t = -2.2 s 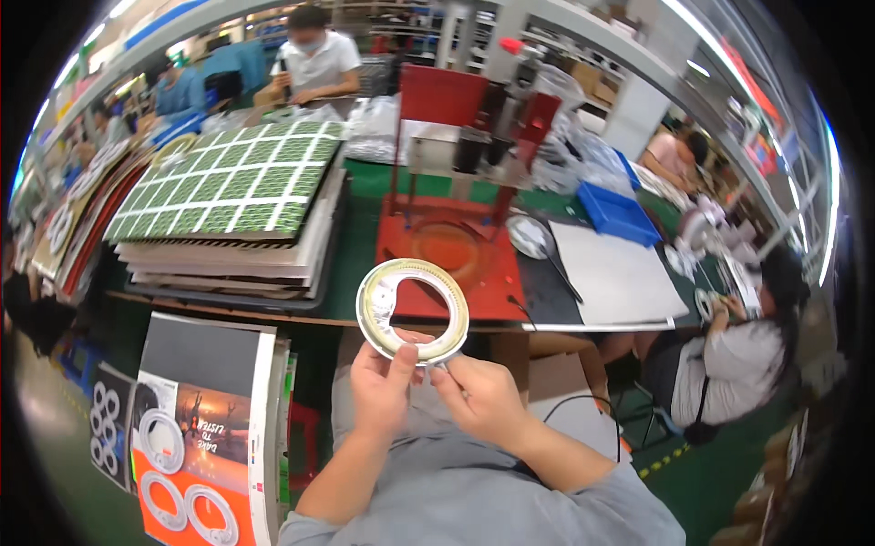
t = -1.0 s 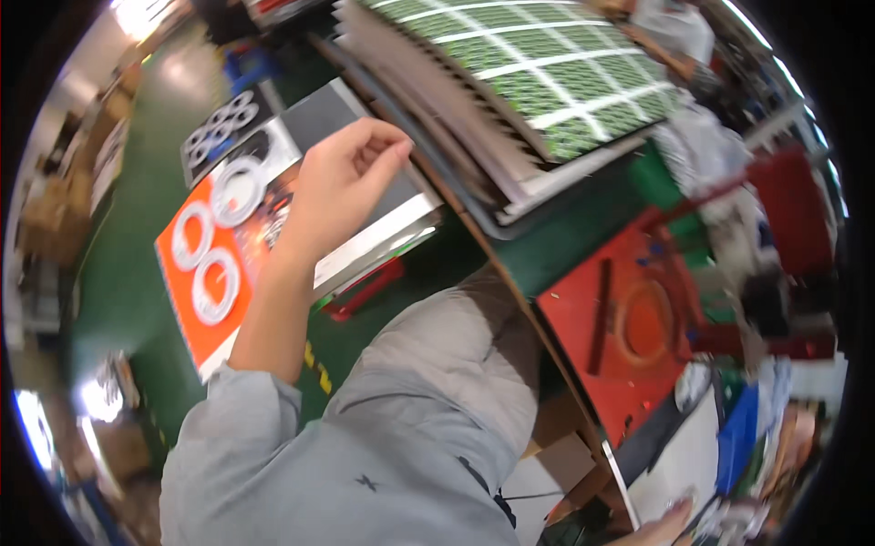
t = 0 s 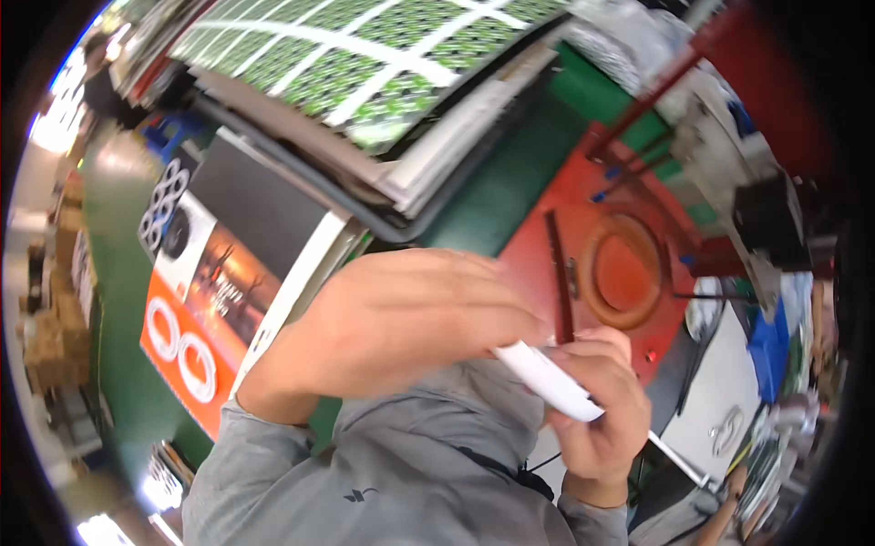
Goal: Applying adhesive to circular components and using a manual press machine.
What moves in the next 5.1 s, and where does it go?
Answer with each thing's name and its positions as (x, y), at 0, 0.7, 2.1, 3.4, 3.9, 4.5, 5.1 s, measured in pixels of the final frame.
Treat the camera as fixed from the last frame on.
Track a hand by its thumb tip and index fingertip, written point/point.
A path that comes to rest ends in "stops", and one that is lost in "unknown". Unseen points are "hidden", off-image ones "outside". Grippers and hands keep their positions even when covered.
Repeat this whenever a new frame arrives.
white plastic ring housing: (547, 379) (625, 275) stops
yellowish toothed ring with grey strap: hidden outside outside (597, 447) (647, 436) (643, 405) (625, 371)
green patterned sheet: (369, 48) (369, 48) (467, 16) (552, 455) (602, 456) stops
left hand: (486, 350)/(510, 317) outside outside (550, 364)/(584, 351) (593, 402)/(622, 386) (555, 405)/(588, 370) (548, 342)/(570, 313)
right hand: (534, 417)/(558, 354) (596, 338)/(606, 305) (651, 89)/(639, 51) (520, 501)/(512, 507) (624, 470)/(663, 414) (627, 410)/(650, 404) (684, 380)/(691, 381)

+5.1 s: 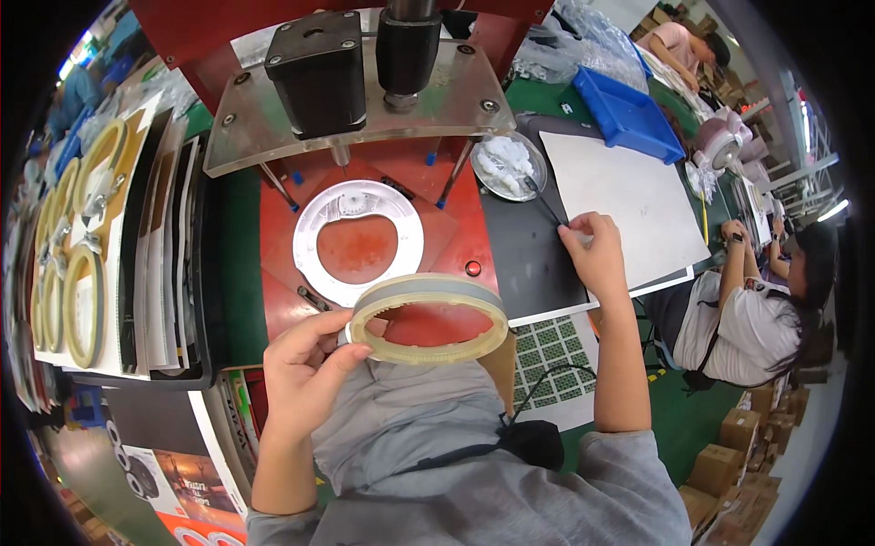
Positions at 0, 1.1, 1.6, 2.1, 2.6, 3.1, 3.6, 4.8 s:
yellowish toothed ring with grey strap: (428, 319) (431, 352) (418, 389) (416, 410) (408, 411) (367, 354) (391, 251) (411, 229)
black applicator brush: (550, 207) (555, 230) (438, 300) (504, 367) (560, 262) (549, 209) (523, 235) (523, 235)
left hand: (362, 350)/(356, 313) (338, 340)/(338, 294) (318, 350)/(319, 321) (349, 409)/(354, 376) (347, 422)/(348, 402) (296, 367)/(284, 333) (337, 264)/(316, 266) (449, 260)/(423, 205)
right hand: (566, 228)/(577, 221) (593, 248)/(571, 245) (512, 306)/(490, 283) (604, 369)/(574, 342) (594, 267)/(569, 275) (569, 230)/(570, 221) (368, 319)/(367, 293) unknown

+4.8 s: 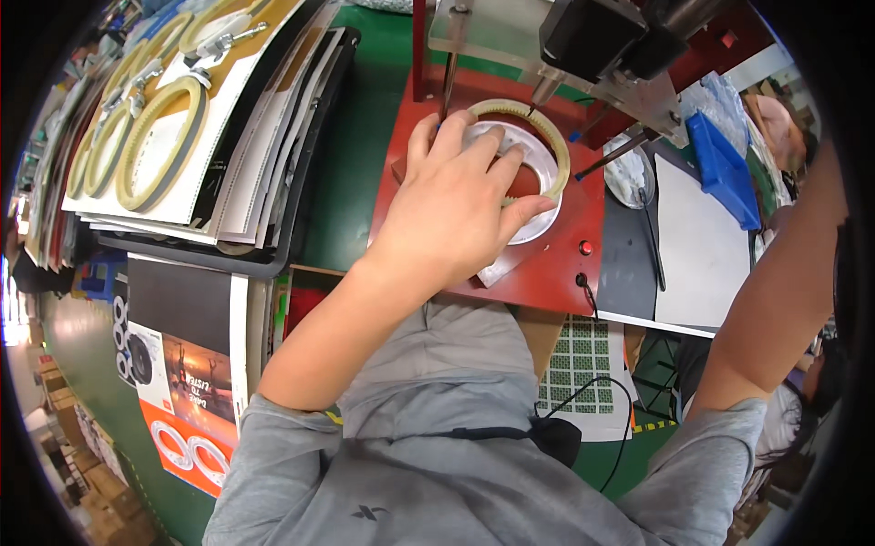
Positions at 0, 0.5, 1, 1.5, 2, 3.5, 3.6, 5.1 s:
white plastic ring housing: (506, 184) (506, 184) (506, 184) (506, 184) (506, 184) (506, 184) (506, 184) (472, 152)
yellowish toothed ring with grey strap: (511, 153) (514, 119) (455, 124) (483, 123) (483, 123) (479, 128) (478, 129) (483, 143)
press lever with red handle: hidden hidden outside (634, 8) stops
left hand: (565, 177)/(545, 128) (533, 162)/(506, 119) (498, 157)/(470, 123) (412, 169)/(401, 129) (386, 180)/(355, 144) (454, 189)/(456, 175) (454, 190)/(455, 176) (449, 194)/(453, 152)

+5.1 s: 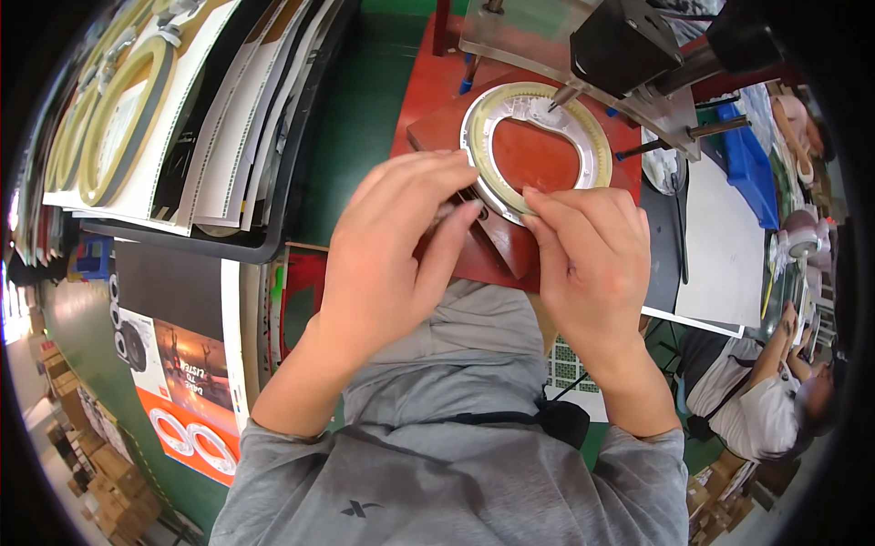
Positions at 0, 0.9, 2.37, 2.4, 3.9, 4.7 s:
white plastic ring housing: (536, 154) (529, 159) (504, 179) (507, 189) hidden hidden
yellowish toothed ring with grey strap: (536, 154) (533, 160) (497, 177) (499, 186) hidden hidden
left hand: (466, 215)/(474, 174) (481, 137)/(501, 122) (468, 173)/(458, 157) (464, 188)/(457, 169) (185, 333)/(156, 325) (202, 422)/(189, 423)
right hand: (537, 224)/(535, 198) (544, 160)/(575, 109) unknown

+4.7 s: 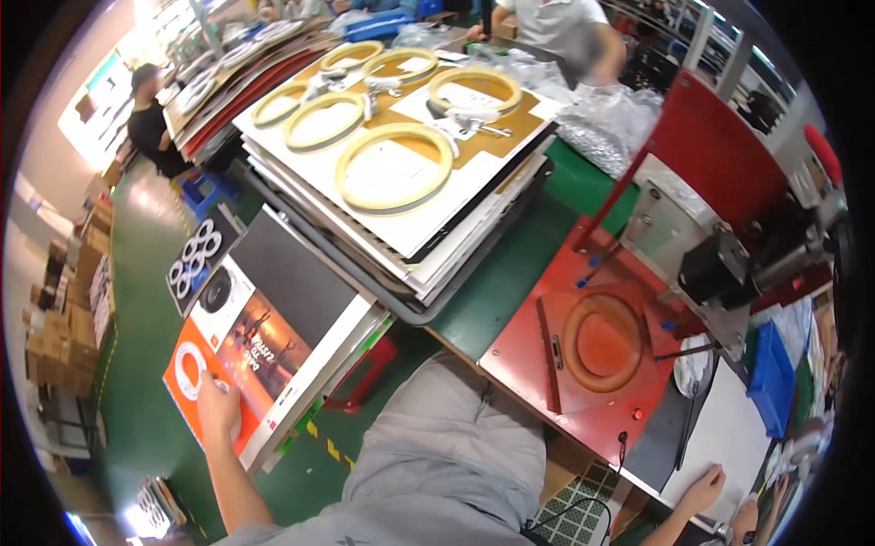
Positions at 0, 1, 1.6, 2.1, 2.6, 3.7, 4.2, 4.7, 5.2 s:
black applicator brush: (686, 426) (686, 426) (686, 426) (686, 426) (686, 426) (713, 390) (699, 423) (637, 411) (649, 452)
white plastic ring housing: (223, 407) (607, 340) stops
yellowish toothed ring with grey strap: (394, 167) (394, 167) (394, 167) (524, 404) (583, 432) (562, 433) (597, 430) (592, 450) (585, 450)
left hand: (228, 385)/(214, 376) (561, 383)/(583, 362) (429, 158)/(457, 150) (488, 350)/(496, 337) (516, 426)/(535, 393) (514, 400)/(534, 381) (536, 374)/(575, 361) (536, 384)/(575, 378) (534, 414)/(571, 400)
right hand: (718, 466)/(716, 468) (720, 468)/(718, 469) (573, 437)/(577, 429) (545, 451)/(533, 394) (581, 445)/(609, 433) (710, 403)/(713, 403) (699, 457)/(693, 446) (656, 447)/(664, 425) (673, 511)/(686, 479)

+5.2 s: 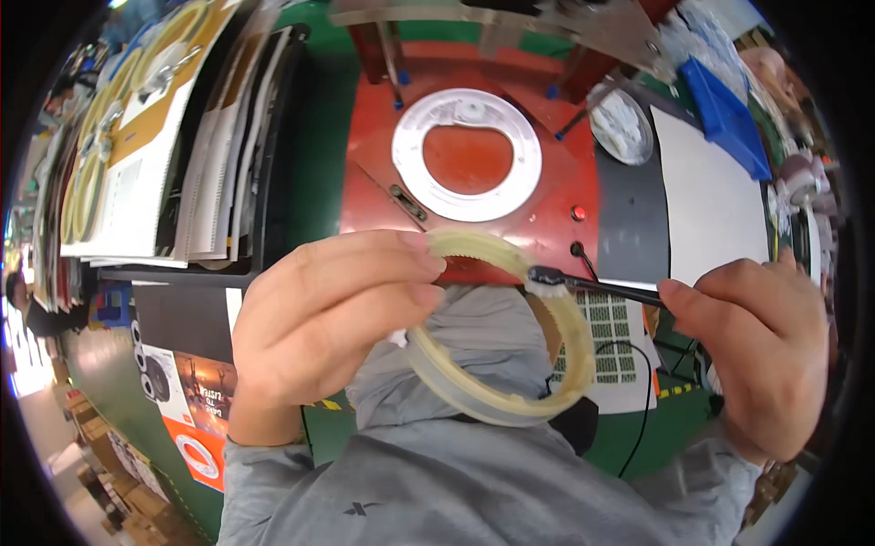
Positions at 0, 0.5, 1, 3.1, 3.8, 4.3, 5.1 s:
black applicator brush: (602, 287) (678, 199) (652, 182) (643, 192) stops
yellowish toothed ring with grey strap: (495, 328) (484, 324) (465, 298) (488, 128) (487, 133) stops
left hand: (401, 310)/(421, 273) (405, 342)/(422, 317) (353, 294)/(369, 244) (520, 179)/(489, 127) (440, 179)/(441, 145) (373, 203)/(353, 168) (461, 219)/(458, 202)
right hand: (697, 344)/(693, 290) (716, 216)/(694, 208) (666, 214)/(668, 202) unknown

